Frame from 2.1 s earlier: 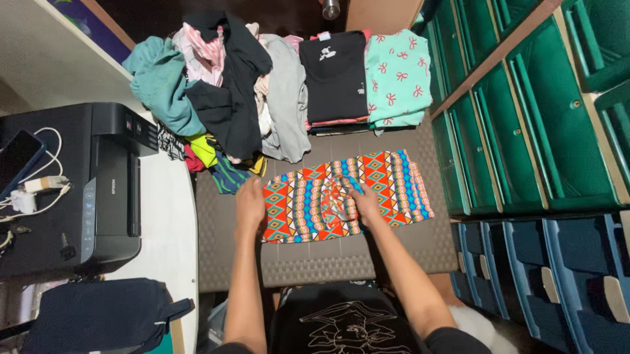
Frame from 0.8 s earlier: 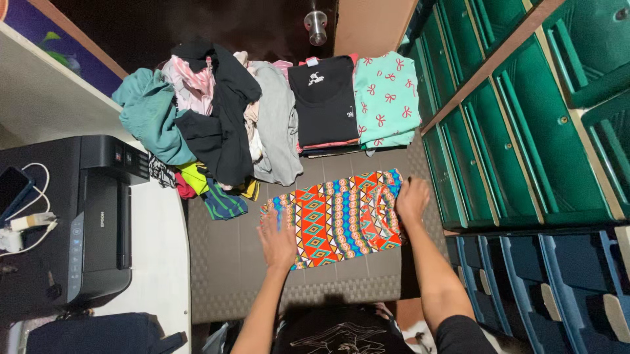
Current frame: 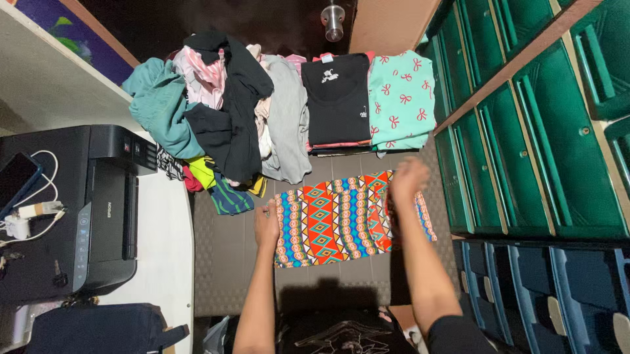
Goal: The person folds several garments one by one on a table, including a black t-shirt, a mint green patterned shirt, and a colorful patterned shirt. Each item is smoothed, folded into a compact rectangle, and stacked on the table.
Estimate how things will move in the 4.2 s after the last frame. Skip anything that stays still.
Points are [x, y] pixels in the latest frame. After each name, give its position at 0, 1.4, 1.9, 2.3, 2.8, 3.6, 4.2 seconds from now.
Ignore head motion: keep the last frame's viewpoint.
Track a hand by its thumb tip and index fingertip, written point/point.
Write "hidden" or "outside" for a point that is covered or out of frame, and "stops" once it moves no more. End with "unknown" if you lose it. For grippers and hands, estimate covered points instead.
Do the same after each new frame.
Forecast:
colorful patterned shirt: [346, 218] [304, 222] [326, 230] [463, 206] [384, 211] [361, 216] [360, 219]
left hand: [272, 203]/[266, 211] [228, 222]/[216, 212] [287, 223]/[279, 211] [277, 205]/[272, 196] [282, 205]/[313, 209] [276, 218]/[268, 224] [323, 222]/[326, 206]
right hand: [405, 164]/[405, 163] [372, 212]/[364, 199] [396, 226]/[391, 217] [510, 200]/[503, 182] [303, 222]/[306, 221] [368, 214]/[371, 197] [373, 210]/[379, 194]

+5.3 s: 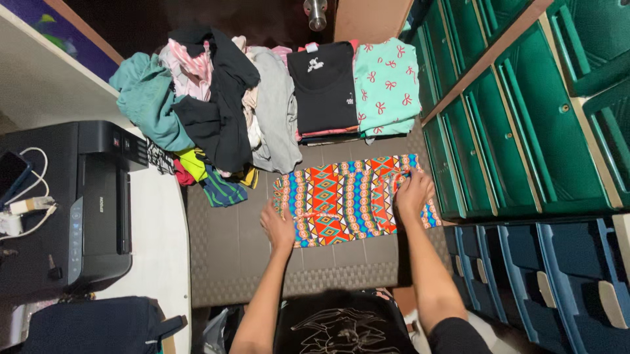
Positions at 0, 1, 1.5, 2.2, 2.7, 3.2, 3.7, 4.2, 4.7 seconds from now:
colorful patterned shirt: [352, 201] [350, 201] [347, 198] [345, 203] [353, 201] [353, 201] [355, 199] [362, 198] [375, 196]
left hand: [287, 207]/[269, 199] [348, 184]/[342, 172] [382, 177]/[380, 173] [402, 179]/[406, 173] [313, 196]/[304, 178] [309, 199]/[298, 181] [288, 209]/[269, 208] [322, 185]/[313, 182] [387, 201]/[388, 196]
right hand: [407, 179]/[412, 168] [402, 169]/[400, 171] [398, 178]/[400, 172] [403, 173]/[406, 169] [408, 169]/[405, 163] [402, 194]/[407, 176] [342, 184]/[345, 170] [344, 174]/[334, 168] [401, 185]/[399, 174]

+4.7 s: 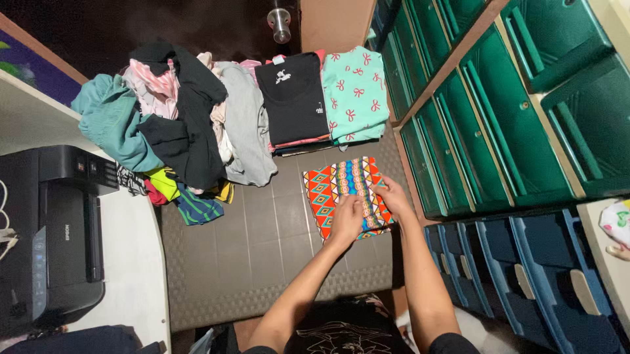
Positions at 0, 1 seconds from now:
left hand: [358, 203]/[360, 198] [326, 196]/[317, 192]
right hand: [373, 186]/[371, 175] [350, 192]/[350, 185]

